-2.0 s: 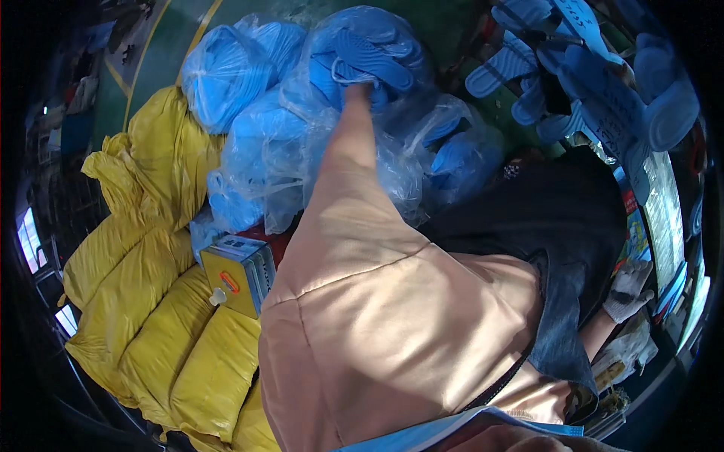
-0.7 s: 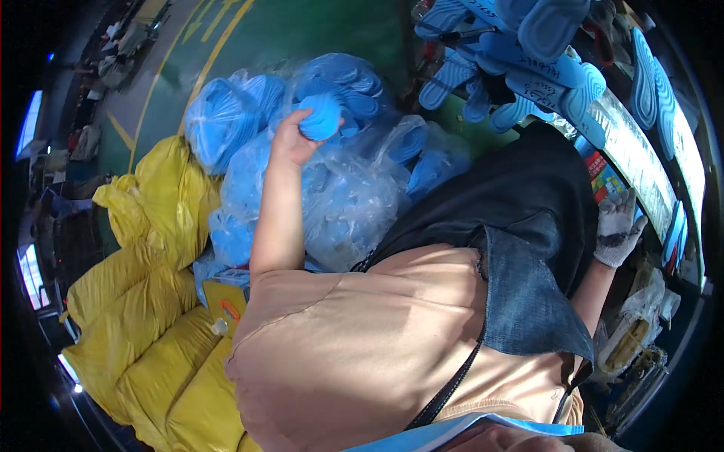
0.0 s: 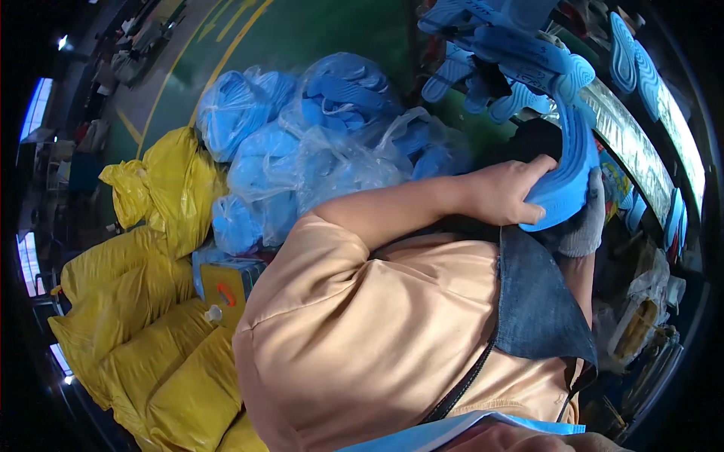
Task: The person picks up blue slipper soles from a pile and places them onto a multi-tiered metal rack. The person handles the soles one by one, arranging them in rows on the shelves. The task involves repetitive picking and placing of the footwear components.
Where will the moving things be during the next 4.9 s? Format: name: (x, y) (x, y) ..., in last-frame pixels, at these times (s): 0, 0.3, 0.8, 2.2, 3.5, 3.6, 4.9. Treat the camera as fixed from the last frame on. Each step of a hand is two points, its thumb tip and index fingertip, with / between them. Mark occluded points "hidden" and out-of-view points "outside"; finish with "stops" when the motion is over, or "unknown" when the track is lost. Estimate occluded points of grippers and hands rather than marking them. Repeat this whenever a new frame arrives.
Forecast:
stack of blue insoles: (569, 164) (596, 156) (598, 177) (636, 155) stops
stack of blue insoles: hidden hidden hidden hidden (509, 113) (513, 121) (568, 160)
left hand: (541, 214)/(550, 171) (600, 164)/(600, 125) (621, 183)/(619, 157) (338, 129)/(338, 124) (442, 107)/(445, 112) (408, 109)/(408, 114) (323, 120)/(326, 110)
right hand: (598, 172)/(573, 156) (621, 190)/(608, 163) (619, 200)/(621, 175) (661, 215)/(666, 213) (521, 124)/(521, 124) (530, 128)/(529, 127) (591, 176)/(588, 166)

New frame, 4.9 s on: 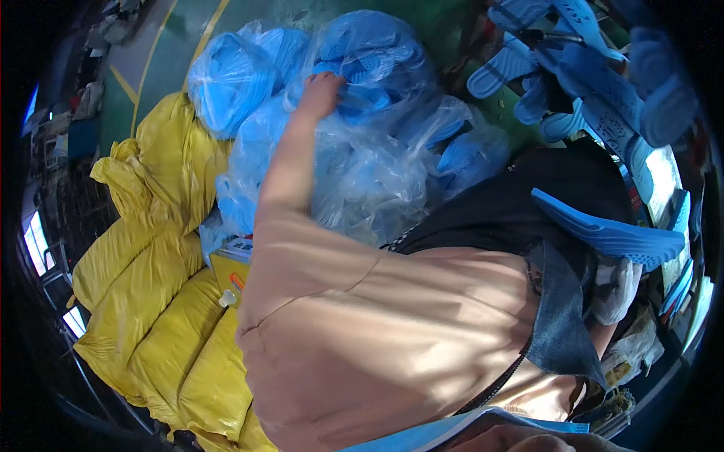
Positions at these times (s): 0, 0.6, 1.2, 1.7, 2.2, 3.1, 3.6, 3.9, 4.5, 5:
stack of blue insoles: (611, 234) (659, 331) (640, 311) (656, 230) (655, 204) (677, 234) stops
stack of blue insoles: (345, 96) (662, 214) hidden hidden hidden hidden hidden hidden hidden hidden
blue insole: hidden hidden hidden hidden hidden (635, 358) (586, 407) (595, 413) (607, 431) hidden
left hand: (342, 95)/(345, 81) (671, 210)/(677, 161) (662, 287)/(662, 267) (678, 186)/(674, 191) (680, 186)/(687, 166) (642, 374)/(647, 366) (596, 415)/(584, 421) (617, 376)/(611, 373) (660, 259)/(673, 231) (660, 258)/(674, 227)
right hand: (624, 265)/(625, 243) (644, 323)/(660, 297) (643, 305)/(656, 301) (659, 258)/(664, 262) (658, 247)/(664, 251) (606, 426)/(616, 423) unknown

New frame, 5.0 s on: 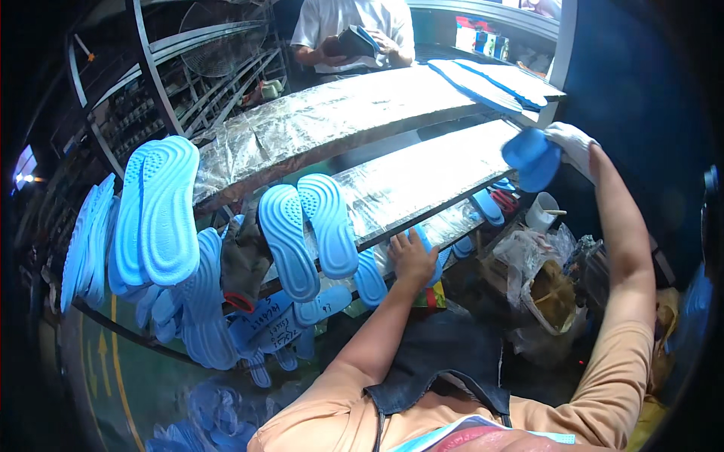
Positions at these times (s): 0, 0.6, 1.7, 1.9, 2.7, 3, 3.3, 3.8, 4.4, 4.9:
blue insole: (532, 158) (490, 150) (514, 135) stops
blue insole: hidden hidden (517, 302) (565, 341) (602, 275) (607, 211) (508, 151) (491, 155) (497, 149) (493, 140)
left hand: (436, 248)/(408, 228) (434, 254)/(407, 231) (505, 309)/(534, 279) (566, 325)/(585, 321) (383, 259)/(358, 245) (381, 263)/(356, 245) (386, 267)/(363, 252) (386, 267)/(366, 254) (385, 267)/(364, 250) (376, 260)/(362, 243)
right hand: (548, 135)/(543, 137) (480, 161)/(490, 142) (644, 211)/(647, 192) (655, 243)/(658, 221) (607, 247)/(604, 246) (612, 194)/(605, 186) (515, 126)/(514, 135) (471, 161)/(486, 151) (521, 183)/(540, 178) (545, 165)/(550, 153)

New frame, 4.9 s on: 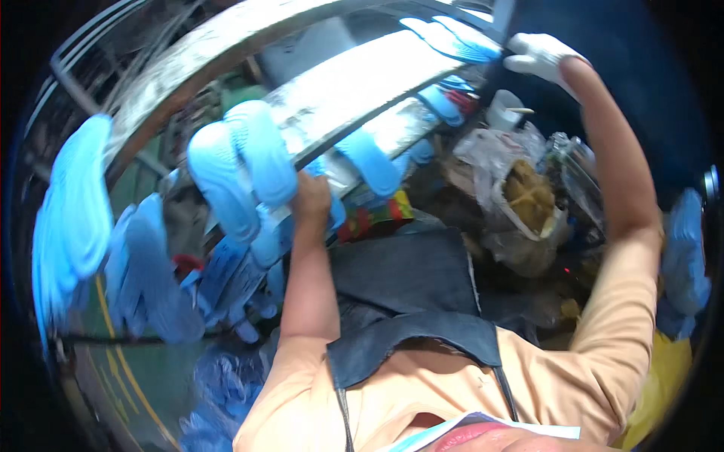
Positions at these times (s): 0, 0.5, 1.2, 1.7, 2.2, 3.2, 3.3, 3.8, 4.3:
blue insole: (322, 192) (441, 230) (561, 217) (591, 193) (475, 54) (422, 53) stops
blue insole: hidden hidden hidden hidden hidden (363, 166) (367, 157) (549, 246) (585, 203)
left hand: (327, 182)/(309, 167) (430, 217)/(454, 189) (524, 213)/(533, 218) (391, 156)/(355, 143) (395, 166)/(359, 147) (360, 169)/(340, 143) (368, 174)/(363, 141) (552, 251)/(566, 223) (436, 188)/(421, 176)

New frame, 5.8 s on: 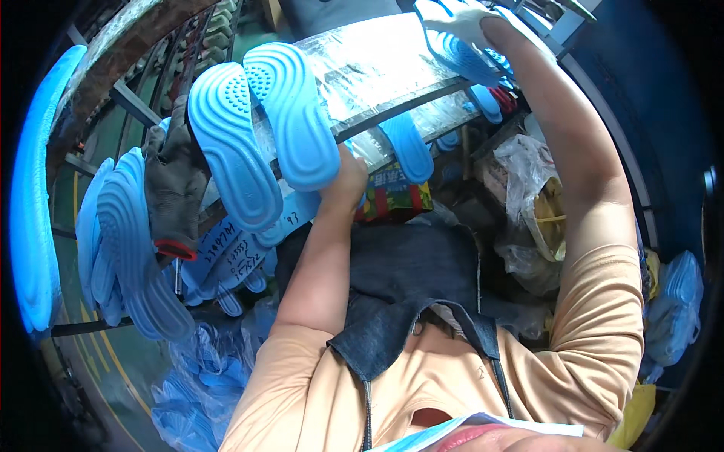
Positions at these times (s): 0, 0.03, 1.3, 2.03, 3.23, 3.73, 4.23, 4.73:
blue insole: (458, 51) (459, 51) (468, 34) stops
blue insole: hidden hidden (588, 273) (616, 206) (423, 57) stops
blue insole: hidden hidden hidden hidden hidden (399, 138) (575, 292) (584, 231)
left hand: (362, 161)/(333, 136) (362, 160)/(333, 136) (581, 247)/(591, 263) (436, 149)/(412, 120) (421, 147)/(396, 116) (411, 146)/(402, 118) (576, 305)/(599, 266) (509, 208)/(498, 191)
right hand: (442, 22)/(446, 12) (436, 26)/(441, 14) (652, 207)/(654, 194) (628, 200)/(624, 191) (436, 44)/(427, 8) (527, 127)/(519, 69) (664, 225)/(669, 192) (628, 202)/(622, 196)

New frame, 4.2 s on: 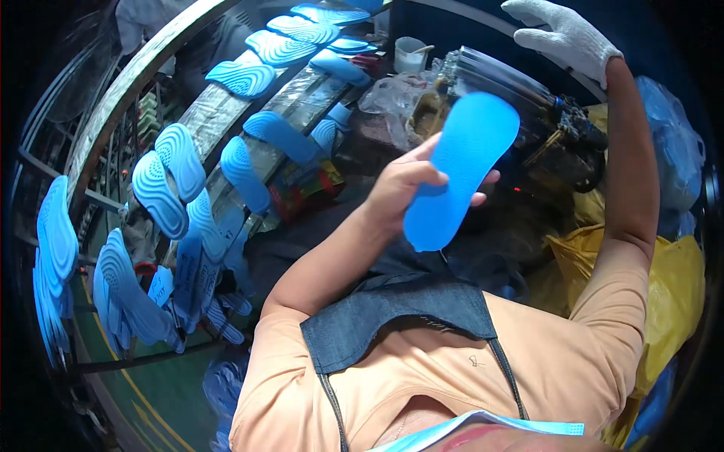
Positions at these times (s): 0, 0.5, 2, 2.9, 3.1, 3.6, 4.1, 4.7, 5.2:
blue insole: (458, 169) (484, 119) (230, 88) (242, 106) (244, 106) (213, 114) stops
blue insole: hidden hidden hidden hidden hidden hidden (264, 170) (471, 150) (492, 97)
left hand: (445, 177)/(470, 129) (382, 142)/(373, 136) (247, 168)/(239, 158) (250, 168)/(241, 156) (248, 170)/(238, 157) (253, 169)/(238, 155) (254, 168)/(264, 154) (454, 132)/(485, 132) (361, 144)/(351, 135)
right hand: (518, 38)/(511, 11) (505, 61)/(497, 62) (219, 80)/(217, 77) (217, 89)/(226, 84) (225, 89)/(228, 81) (236, 142)/(199, 108) (331, 67)/(303, 37) (520, 45)/(513, 16) (505, 67)/(491, 65)

